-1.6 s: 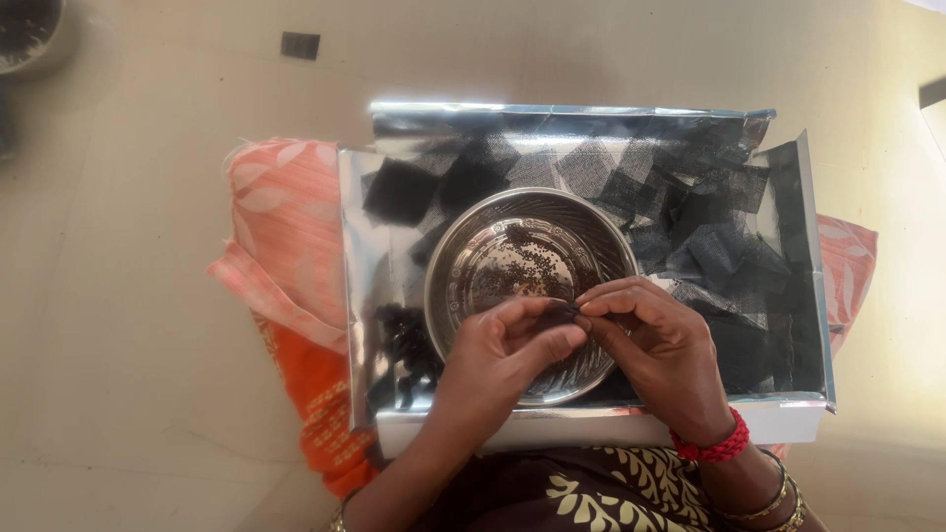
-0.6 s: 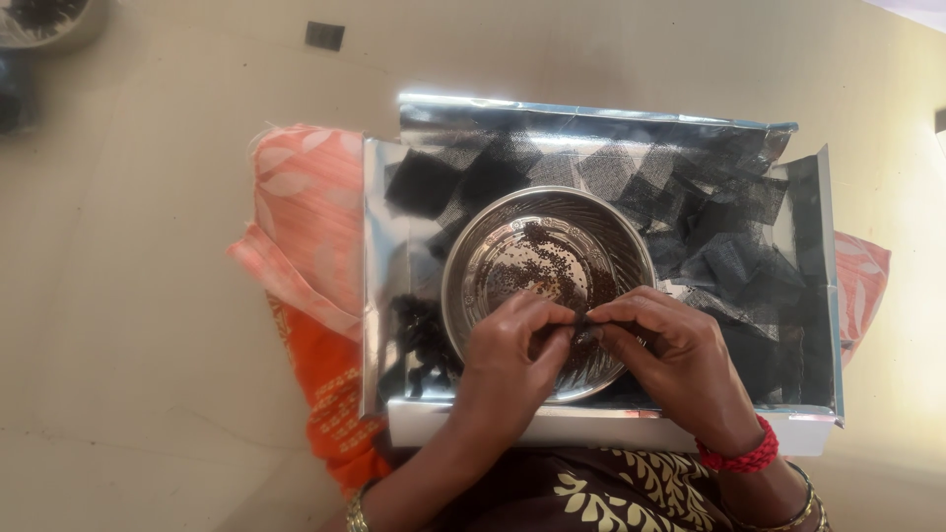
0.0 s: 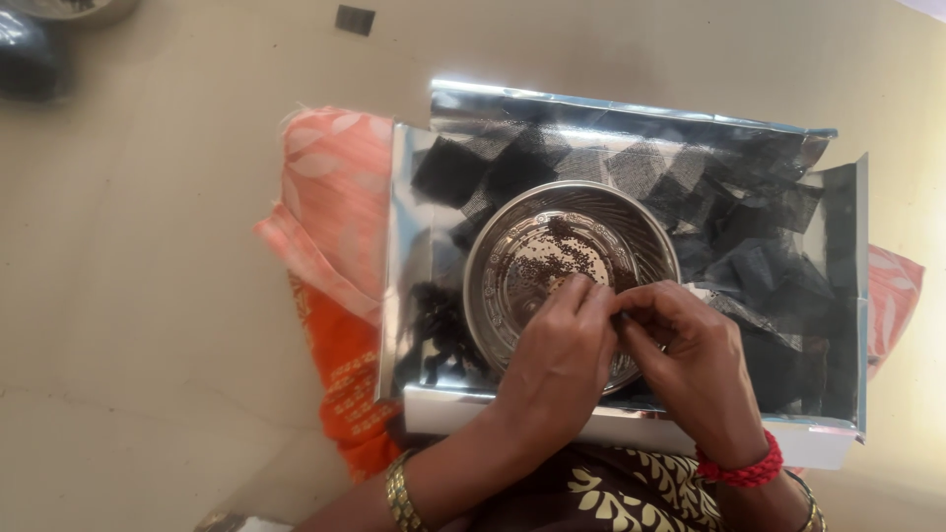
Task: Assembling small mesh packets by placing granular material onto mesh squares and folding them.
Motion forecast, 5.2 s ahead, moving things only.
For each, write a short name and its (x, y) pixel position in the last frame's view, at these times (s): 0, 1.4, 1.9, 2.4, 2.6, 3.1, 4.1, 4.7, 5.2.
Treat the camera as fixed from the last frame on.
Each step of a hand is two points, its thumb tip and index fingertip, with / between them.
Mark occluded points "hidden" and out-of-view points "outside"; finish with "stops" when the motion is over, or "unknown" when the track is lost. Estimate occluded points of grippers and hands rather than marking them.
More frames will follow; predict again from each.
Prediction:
black mesh packet: (616, 318) hidden (659, 298) (655, 312) (649, 322) (636, 335) (635, 337) (636, 342) hidden
left hand: (607, 326)/(608, 305) (645, 310)/(646, 274) (607, 320)/(606, 291) (629, 322)/(637, 304) (638, 331)/(646, 313) (625, 333)/(633, 316) (622, 337)/(628, 323) (621, 353)/(632, 338) (717, 380)/(718, 358)
right hand: (621, 324)/(614, 304) (697, 270)/(697, 262) (680, 288)/(672, 275) (670, 308)/(668, 300) (666, 323)/(661, 303) (658, 346)/(649, 314) (649, 340)/(640, 327) (651, 358)/(647, 342) (640, 329)/(600, 308)

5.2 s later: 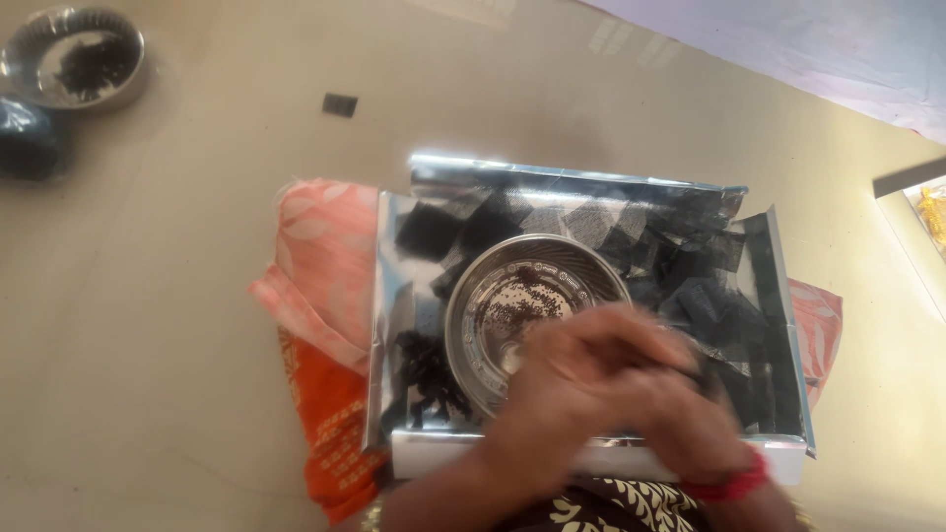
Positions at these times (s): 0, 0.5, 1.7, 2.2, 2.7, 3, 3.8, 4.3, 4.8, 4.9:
black mesh packet: hidden hidden (600, 383) (607, 393) (575, 400) (613, 399) (584, 400) (577, 387) hidden hidden
left hand: (676, 392)/(675, 374) (868, 498)/(860, 487) (590, 383)/(591, 376) (601, 398)/(598, 382) (573, 395)/(564, 381) (599, 413)/(593, 399) (581, 412)/(572, 387) (566, 400)/(563, 380) (417, 332)/(410, 316) (418, 335)/(414, 317)
right hand: (613, 357)/(579, 341) (408, 472)/(364, 496) (607, 401)/(603, 381) (616, 384)/(610, 373) (605, 431)/(582, 397) (610, 388)/(608, 375) (595, 415)/(578, 361) (607, 383)/(596, 342) (683, 275)/(700, 248) (680, 280)/(692, 256)

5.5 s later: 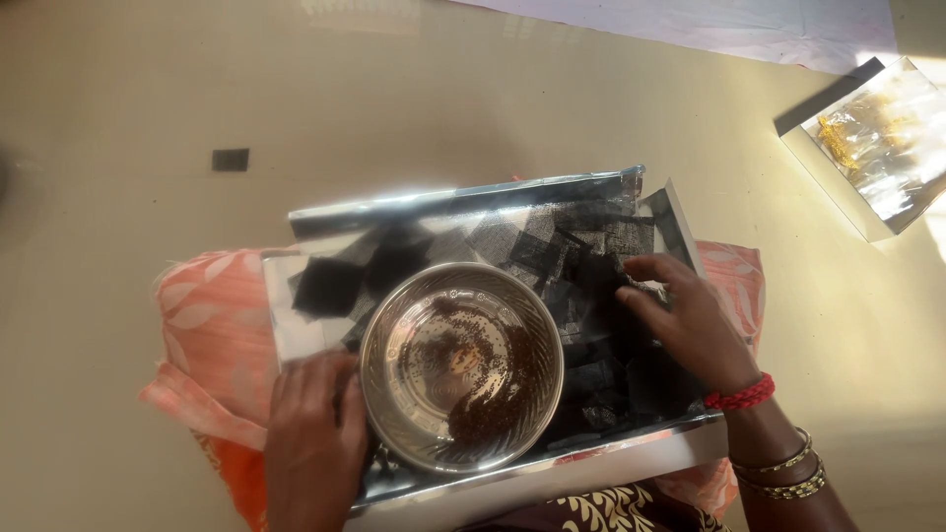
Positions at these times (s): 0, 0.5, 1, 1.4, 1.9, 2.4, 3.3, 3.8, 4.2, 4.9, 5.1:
black mesh square: hidden (624, 296) (649, 283) (504, 366) (447, 370) (462, 378) (492, 385) stops
left hand: (358, 381)/(354, 363) (362, 383)/(365, 355) (422, 379)/(425, 363) (497, 378)/(496, 349) (426, 360)/(434, 348) (445, 364)/(458, 348) (490, 376)/(508, 363) (482, 377)/(499, 368) (487, 381)/(498, 376) (480, 390)/(478, 367) (479, 391)/(482, 380)
right hand: (625, 291)/(628, 269) (644, 300)/(638, 289) (683, 277)/(680, 268) (544, 358)/(536, 347) (496, 421)/(488, 396) (506, 428)/(493, 421) (520, 381)/(506, 369) (532, 407)/(510, 378) (534, 395)/(518, 380) (533, 398)/(518, 383) (530, 401)/(516, 384)

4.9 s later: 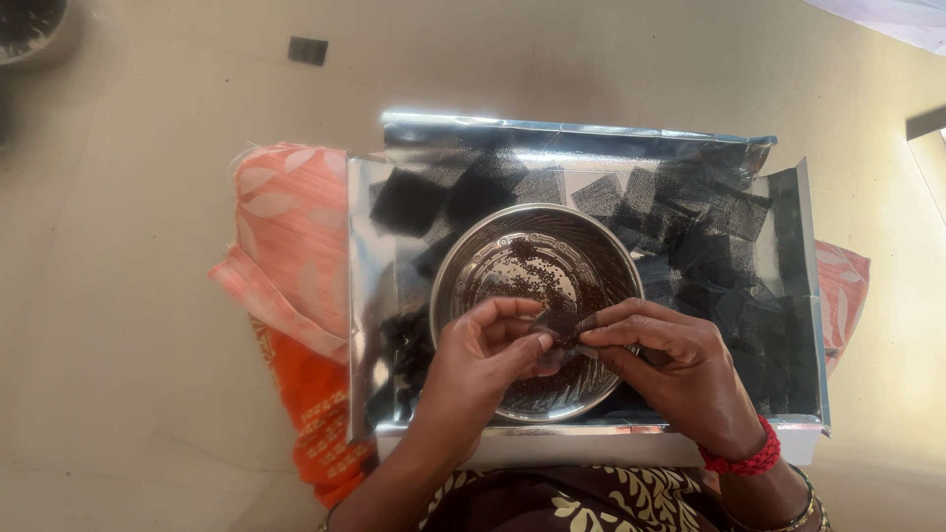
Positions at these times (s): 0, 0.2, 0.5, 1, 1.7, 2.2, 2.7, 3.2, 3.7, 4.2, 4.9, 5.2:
black mesh square: (560, 337) (559, 338) (560, 342) (558, 347) (570, 344) (580, 345) (576, 337) (583, 341) (576, 339) (592, 333) (581, 343) (575, 353)
left hand: (544, 339)/(542, 316) (541, 340)/(544, 330) (543, 342)/(549, 335) (539, 343)/(545, 327) (555, 350)/(560, 340) (582, 382)/(577, 333) (569, 348)/(573, 325) (571, 346)/(566, 304) (573, 343)/(570, 321) (586, 352)/(593, 325) (570, 346)/(572, 338) (566, 347)/(568, 344)
right hand: (595, 357)/(583, 340) (591, 360)/(580, 340) (580, 358)/(578, 343) (589, 360)/(584, 349) (586, 352)/(582, 334) (591, 348)/(583, 332) (590, 345)/(581, 332) (590, 345)/(570, 310) (586, 353)/(574, 336) (604, 330)/(593, 329) (598, 352)/(588, 331) (596, 378)/(577, 343)

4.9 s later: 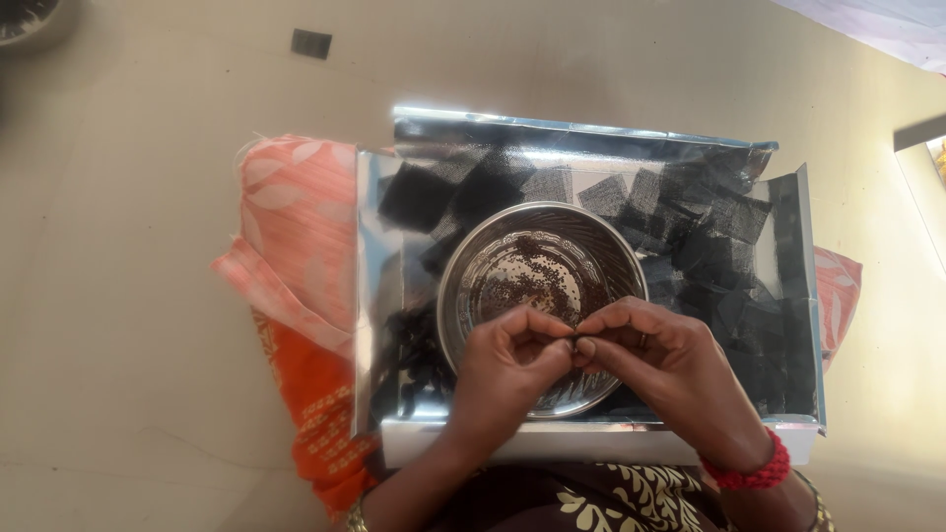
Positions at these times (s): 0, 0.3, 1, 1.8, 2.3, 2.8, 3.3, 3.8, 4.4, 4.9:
black mesh square: (575, 343) (569, 352) (584, 341) (587, 363) (578, 370) (568, 377) (578, 349) hidden hidden hidden
left hand: (564, 345)/(566, 337) (560, 346)/(563, 343) (581, 362)/(580, 344) (579, 384)/(582, 370) (552, 363)/(554, 354) (562, 373)/(561, 376) (576, 377)/(574, 368) (560, 376)/(563, 373) (566, 391)/(571, 374) (402, 310)/(392, 299)
right hand: (591, 351)/(582, 331) (590, 377)/(571, 342) (602, 343)/(591, 332) (597, 360)/(589, 341) (574, 382)/(553, 325) (587, 384)/(565, 346) (592, 348)/(582, 333) (593, 385)/(569, 328) (594, 351)/(562, 325) (707, 178)/(734, 151)

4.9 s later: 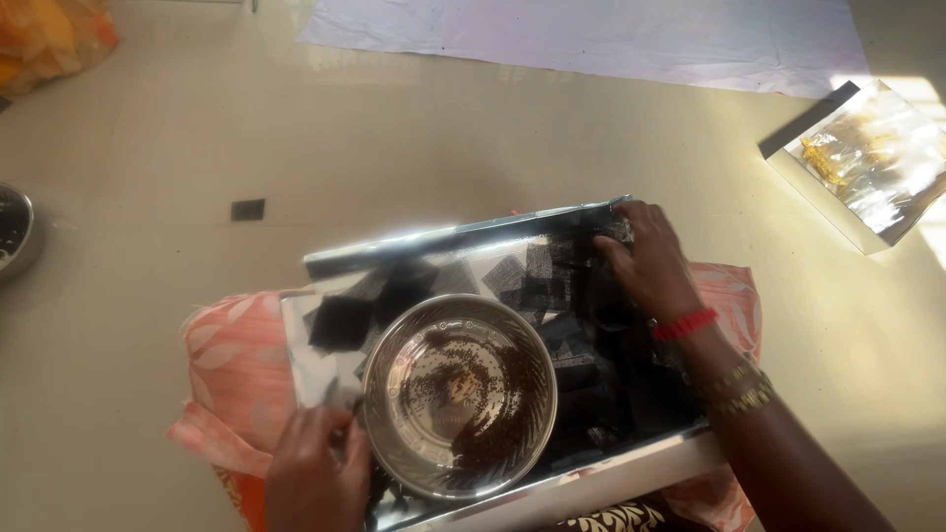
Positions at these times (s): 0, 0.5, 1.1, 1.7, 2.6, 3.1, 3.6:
black mesh square: hidden (595, 271) (506, 399) (453, 415) (486, 423) (489, 421) (493, 420)
left hand: (363, 426)/(352, 419) (365, 448)/(361, 426) (485, 391)/(494, 384) (431, 400)/(445, 383) (478, 411)/(497, 398) (472, 412)/(489, 399) (478, 418)/(495, 403)
right hand: (600, 239)/(614, 212) (603, 277)/(604, 265) (525, 388)/(518, 381) (501, 469)/(475, 459) (501, 421)/(490, 410) (518, 428)/(501, 402) (512, 429)/(502, 415)

